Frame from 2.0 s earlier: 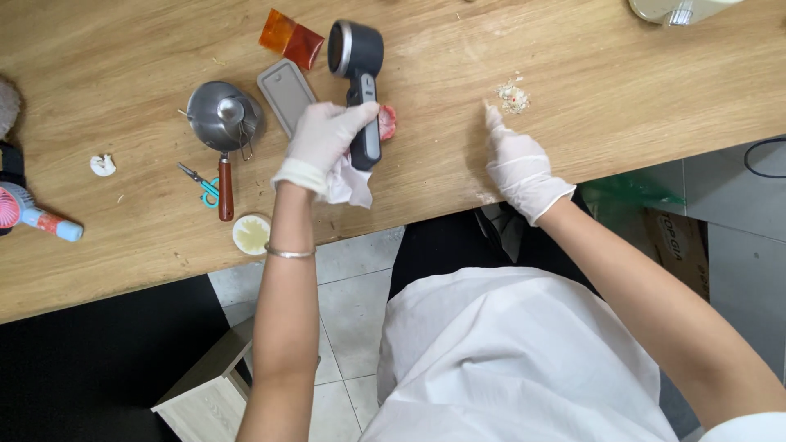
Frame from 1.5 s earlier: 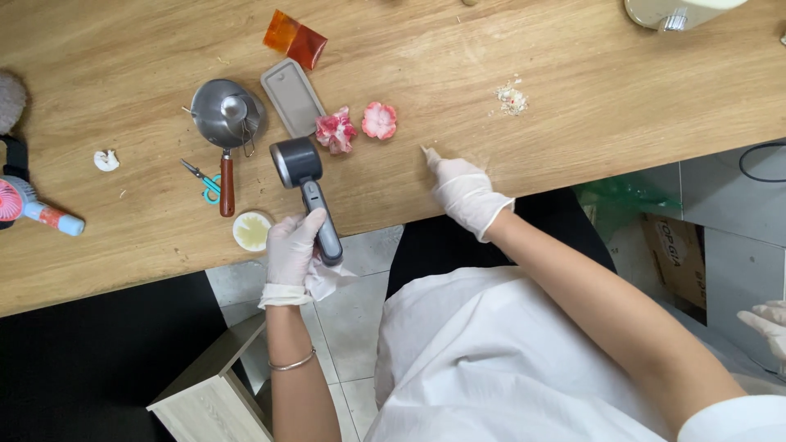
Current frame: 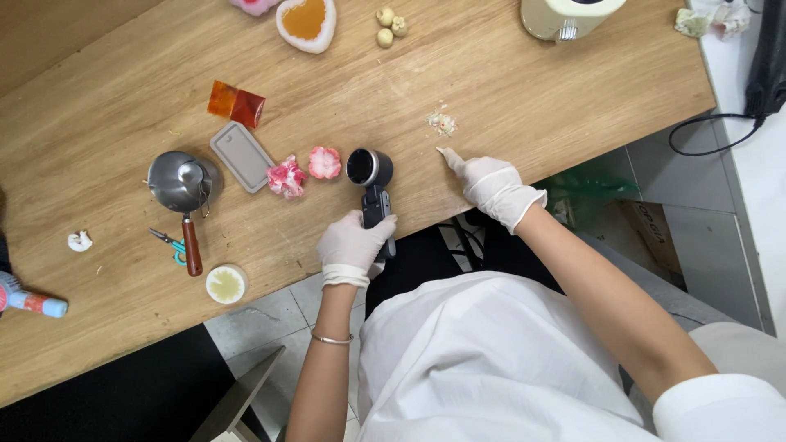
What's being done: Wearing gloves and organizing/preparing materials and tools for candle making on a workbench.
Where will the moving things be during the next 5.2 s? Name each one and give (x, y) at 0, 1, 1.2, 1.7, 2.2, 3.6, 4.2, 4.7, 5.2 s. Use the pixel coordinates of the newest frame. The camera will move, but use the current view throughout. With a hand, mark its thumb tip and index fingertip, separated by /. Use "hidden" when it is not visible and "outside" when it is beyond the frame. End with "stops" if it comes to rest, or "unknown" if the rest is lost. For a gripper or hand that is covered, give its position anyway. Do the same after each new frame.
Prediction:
dark gray folding handheld fan: (373, 196) (367, 173) stops
white paper tissue: (375, 265) (376, 250) (367, 252) (372, 228) (368, 253) (371, 249) (362, 251) (360, 257) (354, 256)
yellow-handled sculpting tool with white tips: (457, 163) (495, 135) (489, 144) (492, 170) (474, 124) (491, 126) (474, 117) (483, 109) (469, 85)
left hand: (395, 219)/(371, 227) (375, 217)/(347, 219) (358, 231)/(340, 233) (352, 204)/(345, 199) (349, 231)/(344, 229) (352, 239)/(344, 231) (341, 239)/(335, 233) (342, 242)/(333, 236) (335, 243)/(329, 238)
right hand: (470, 175)/(444, 139) (489, 154)/(486, 129) (490, 156)/(482, 132) (497, 176)/(495, 170) (479, 131)/(474, 128) (492, 135)/(490, 118) (473, 127)/(471, 115) (491, 119)/(485, 105) (477, 88)/(464, 80)

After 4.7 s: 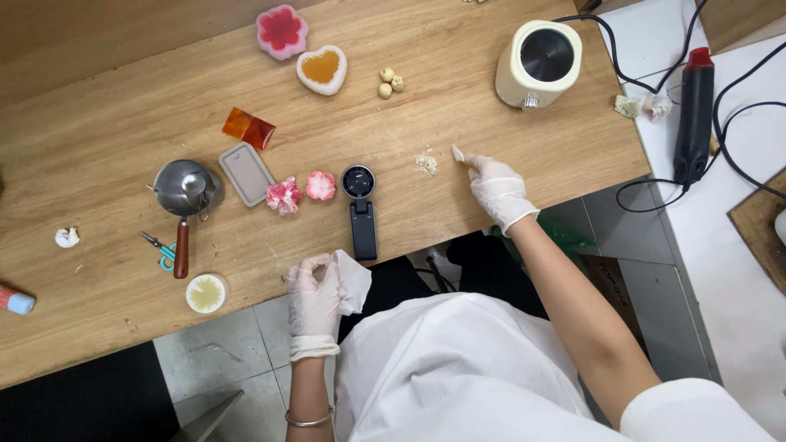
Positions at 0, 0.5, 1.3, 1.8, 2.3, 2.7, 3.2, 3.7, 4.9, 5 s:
white paper tissue: (351, 282) (340, 269) (367, 270) (375, 268) (376, 270) (383, 267) (385, 262) (382, 256) (425, 76) (446, 61)
yellow-handled sculpting tool with white tips: (468, 162) (457, 143) (531, 138) (480, 139) (465, 175) (505, 146) (520, 124) (513, 125) (546, 127) (547, 125)
left hand: (336, 266)/(328, 260) (328, 267)/(323, 262) (334, 263)/(331, 260) (338, 264)/(335, 258) (343, 263)/(337, 258) (342, 261)/(338, 257) (344, 262)/(340, 258) (343, 264)/(339, 258) (393, 170)/(386, 128) (392, 183)/(383, 138)
right hand: (474, 171)/(469, 159) (463, 145)/(452, 138) (532, 138)/(530, 135) (485, 143)/(479, 136) (472, 181)/(465, 175) (502, 157)/(499, 146) (523, 128)/(518, 121) (515, 130)/(511, 120) (547, 132)/(553, 124) (550, 130)/(556, 122)

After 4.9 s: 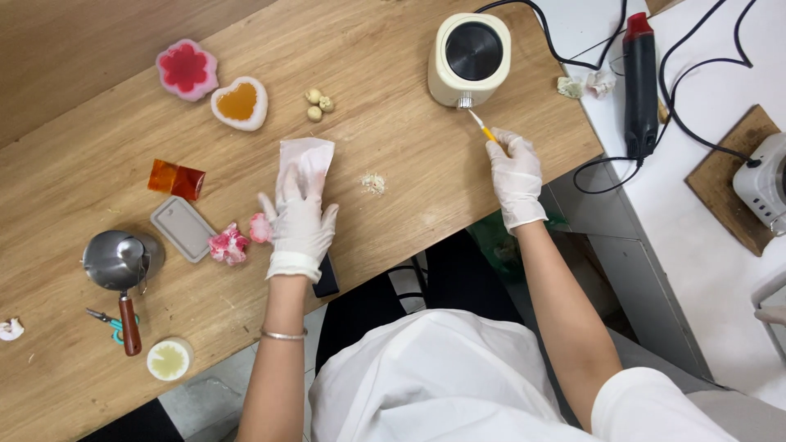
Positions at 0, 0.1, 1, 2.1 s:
white paper tissue: (306, 167) (312, 166) (333, 199) (333, 199)
yellow-handled sculpting tool with white tips: (490, 135) (491, 133) (459, 147) (499, 162)
left hand: (335, 210)/(319, 169) (334, 228)/(315, 185) (322, 251)/(284, 224) (325, 247)/(327, 234)
right hand: (490, 143)/(496, 133) (493, 140)/(499, 130) (471, 139)/(469, 132) (583, 171)/(570, 177)

